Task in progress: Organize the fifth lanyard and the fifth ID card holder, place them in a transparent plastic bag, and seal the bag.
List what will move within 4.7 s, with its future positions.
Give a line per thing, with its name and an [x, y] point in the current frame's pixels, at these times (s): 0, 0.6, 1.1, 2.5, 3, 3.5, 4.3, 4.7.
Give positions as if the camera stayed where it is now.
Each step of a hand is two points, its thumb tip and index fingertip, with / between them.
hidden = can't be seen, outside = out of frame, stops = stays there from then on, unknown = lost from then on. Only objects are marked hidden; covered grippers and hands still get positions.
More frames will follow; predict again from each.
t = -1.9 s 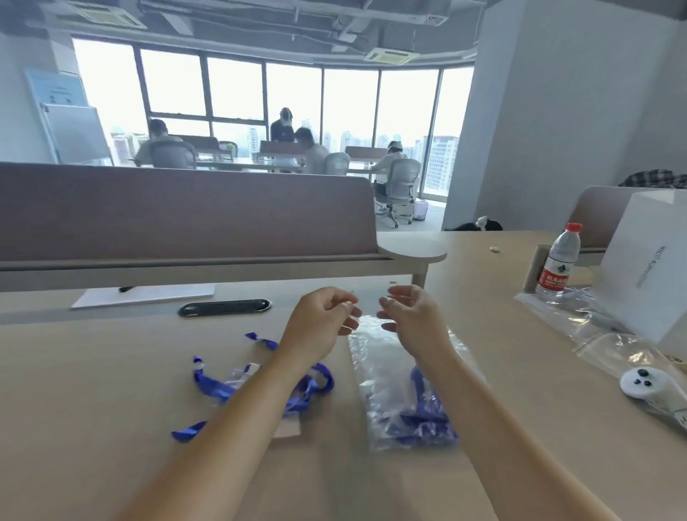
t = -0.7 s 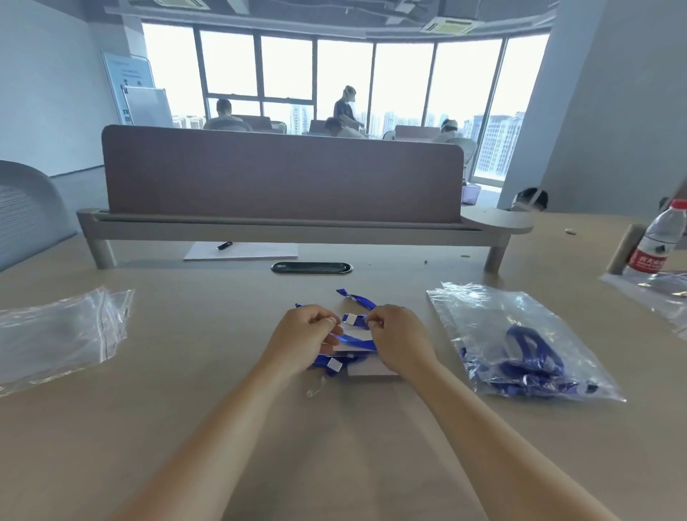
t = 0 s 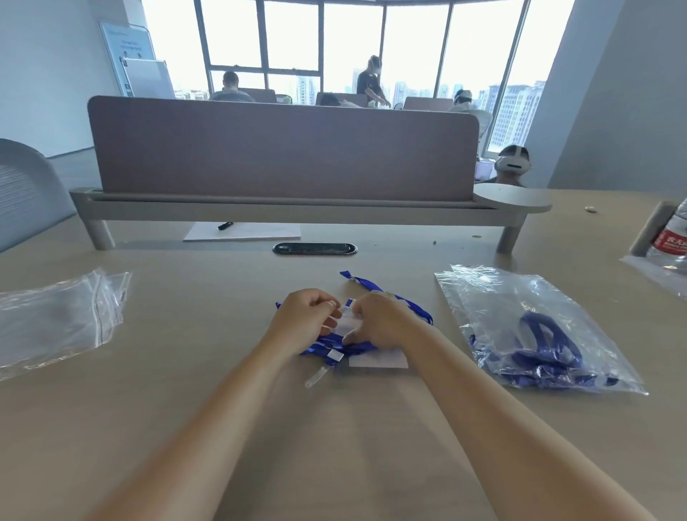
blue lanyard: [327, 344] [327, 344] [304, 339] [223, 292] [194, 291] [185, 317] [169, 276] [169, 302]
clear ID card holder: [348, 323] [348, 311] [304, 305] [223, 298] [204, 287] [214, 311] [209, 312] [197, 308]
left hand: [326, 303]/[338, 309] [311, 300]/[320, 302] [287, 280]/[279, 289] [223, 280]/[233, 285] [181, 261]/[186, 269] [203, 279]/[207, 284] [162, 259]/[165, 258] [185, 269]/[193, 275]
right hand: [337, 341]/[360, 330] [360, 288]/[355, 294] [297, 267]/[291, 269] [236, 280]/[237, 291] [229, 311]/[234, 307] [255, 295]/[248, 290] [215, 302]/[207, 300] [236, 335]/[229, 336]

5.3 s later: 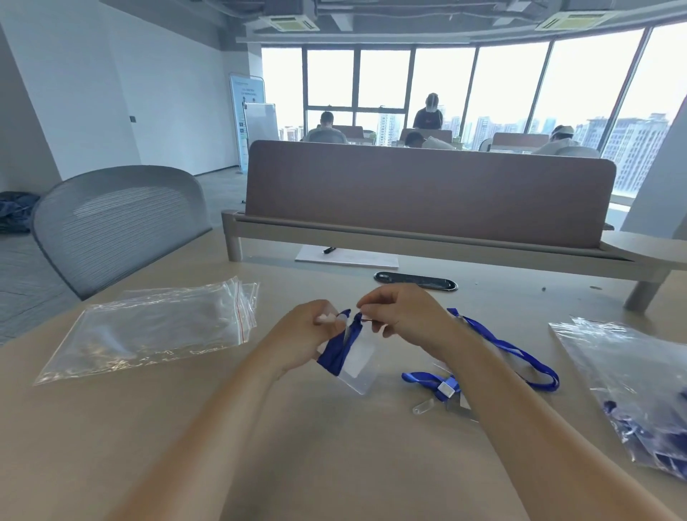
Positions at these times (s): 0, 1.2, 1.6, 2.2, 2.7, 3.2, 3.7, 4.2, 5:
blue lanyard: [340, 345] [180, 347] [134, 364] [201, 323] [224, 314] [221, 313] [254, 313] [281, 323] [301, 331]
clear ID card holder: [353, 360] [212, 355] [169, 373] [223, 336] [238, 327] [234, 329] [267, 332] [292, 345] [309, 352]
transparent zip bag: [153, 328] [153, 328] [153, 328] [153, 328] [153, 328] [153, 328] [165, 336] [196, 350] [214, 351]
left hand: [343, 317]/[336, 329] [181, 306]/[180, 314] [147, 328]/[140, 329] [203, 303]/[197, 288] [225, 297]/[217, 284] [223, 289]/[214, 277] [224, 305]/[230, 317] [236, 345]/[235, 350] [261, 356]/[268, 348]
right hand: [366, 308]/[358, 308] [202, 316]/[203, 299] [161, 329]/[139, 313] [225, 303]/[214, 299] [242, 299]/[234, 293] [231, 290]/[231, 290] [268, 297]/[267, 296] [297, 307]/[297, 307] [318, 314]/[318, 314]

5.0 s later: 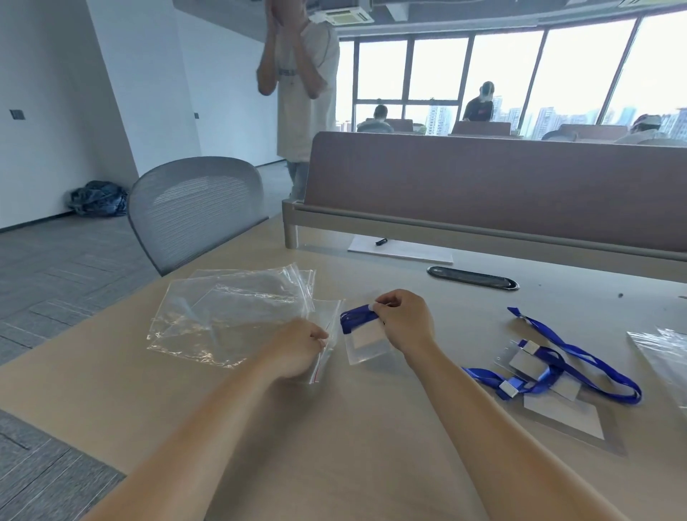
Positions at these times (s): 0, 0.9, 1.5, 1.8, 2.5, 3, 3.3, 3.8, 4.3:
blue lanyard: [359, 317] [358, 313] [357, 315] [355, 317] [358, 330] [359, 334] [354, 338] [350, 343] [341, 334]
clear ID card holder: [366, 337] [364, 333] [357, 343] [348, 344] [343, 346] [342, 350] [337, 358] [332, 354] [330, 338]
transparent zip bag: [268, 332] [274, 337] [276, 335] [277, 333] [286, 331] [290, 331] [282, 335] [289, 329] [324, 313]
left hand: [321, 337]/[327, 330] [332, 315]/[345, 315] [338, 315]/[352, 314] [332, 311]/[347, 310] [332, 319]/[344, 318] [340, 320]/[351, 319] [338, 328]/[350, 329] [340, 331]/[339, 325] [299, 335]/[303, 341]
right hand: [376, 301]/[376, 302] [376, 302]/[375, 300] [366, 326]/[351, 326] [363, 330]/[356, 304] [378, 319]/[370, 304] [375, 319]/[370, 308] [364, 314]/[362, 287] [363, 303]/[353, 304] [376, 299]/[363, 300]

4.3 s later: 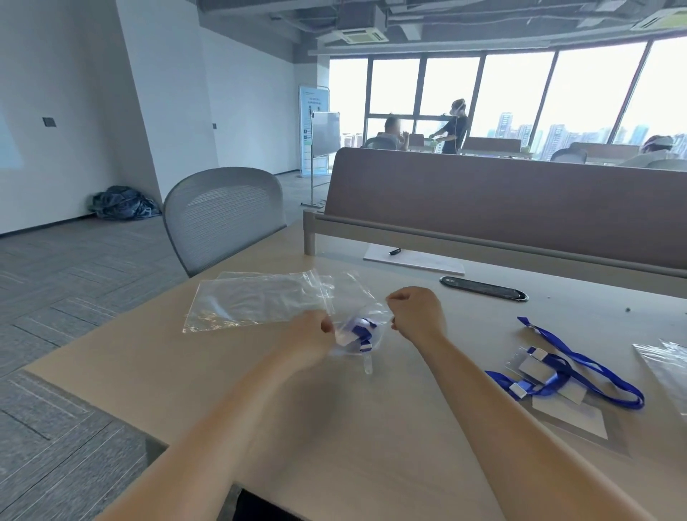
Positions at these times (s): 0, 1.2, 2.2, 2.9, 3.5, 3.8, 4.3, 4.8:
blue lanyard: [363, 333] [368, 349] [365, 349] [362, 358] stops
clear ID card holder: [353, 336] [375, 346] [373, 347] [374, 352] stops
transparent zip bag: [343, 316] [367, 327] [365, 334] [366, 341] [371, 343] stops
left hand: [326, 333]/[329, 338] [331, 290]/[335, 294] [322, 296]/[327, 301] [328, 308]/[333, 310] [334, 309]/[335, 307] [333, 314]/[336, 313] [339, 315]/[341, 316] [333, 311]/[340, 313]
right hand: [396, 303]/[384, 303] [392, 300]/[398, 279] [345, 295]/[345, 296] [342, 302]/[342, 305] [349, 307]/[352, 313] [348, 307]/[350, 311] [351, 309]/[352, 313] [364, 312]/[365, 317]

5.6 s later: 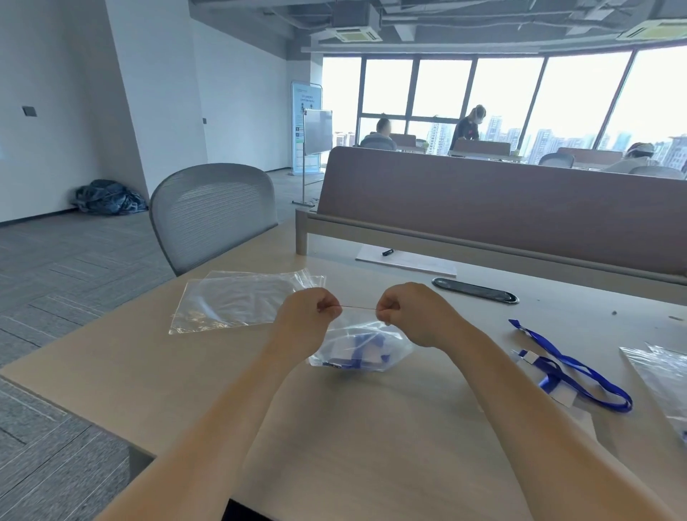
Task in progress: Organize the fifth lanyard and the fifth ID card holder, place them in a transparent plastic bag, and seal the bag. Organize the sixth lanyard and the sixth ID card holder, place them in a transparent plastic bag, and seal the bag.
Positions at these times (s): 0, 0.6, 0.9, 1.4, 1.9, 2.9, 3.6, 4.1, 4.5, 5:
blue lanyard: [357, 356] [354, 354] [359, 352] [375, 348] [377, 351] [398, 345] [507, 313] outside outside outside
clear ID card holder: [364, 352] [362, 349] [364, 349] [383, 343] [387, 345] [400, 342] [499, 315] outside outside outside
transparent zip bag: [362, 339] [363, 340] [370, 336] [380, 336] [390, 338] [404, 312] [536, 250] outside outside outside
left hand: [335, 306]/[337, 310] [348, 307]/[349, 312] [356, 303]/[357, 294] [381, 304]/[385, 309] [394, 308]/[394, 315] [358, 275]/[359, 277] [474, 160]/[475, 163] outside outside outside
right hand: [384, 312]/[379, 315] [380, 312]/[381, 315] [399, 311]/[396, 316] [411, 308]/[410, 312] [428, 309]/[427, 317] [476, 275]/[474, 284] [627, 179]/[622, 188] outside outside outside

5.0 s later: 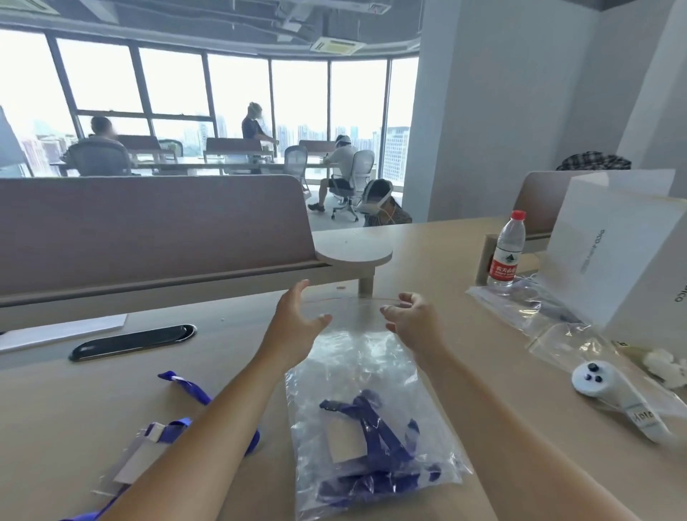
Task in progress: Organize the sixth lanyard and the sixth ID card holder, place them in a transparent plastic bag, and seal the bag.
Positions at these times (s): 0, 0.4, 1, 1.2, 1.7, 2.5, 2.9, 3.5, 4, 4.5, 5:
blue lanyard: [182, 423] [182, 423] [182, 423] [182, 423] [172, 447] [186, 440] [192, 440] [193, 445] [181, 435] [131, 443] [81, 477]
clear ID card holder: [140, 461] [140, 461] [140, 461] [140, 461] [140, 461] [140, 461] [140, 461] [150, 484] [138, 478] [18, 462] outside
left hand: [329, 310]/[308, 278] [300, 319]/[304, 314] [28, 447]/[50, 456] [32, 472]/[55, 481] [93, 462]/[107, 463] [114, 458]/[136, 427] [132, 483]/[142, 436] [136, 498]/[124, 486] [114, 464]/[94, 479] outside outside
right hand: [380, 307]/[398, 299] [344, 311]/[349, 304] [146, 438]/[139, 431] [144, 453]/[140, 446] [173, 456]/[181, 439] [169, 444]/[173, 433] [197, 437]/[192, 433] [177, 468]/[184, 459] [180, 434]/[163, 449] [108, 411]/[95, 423] outside

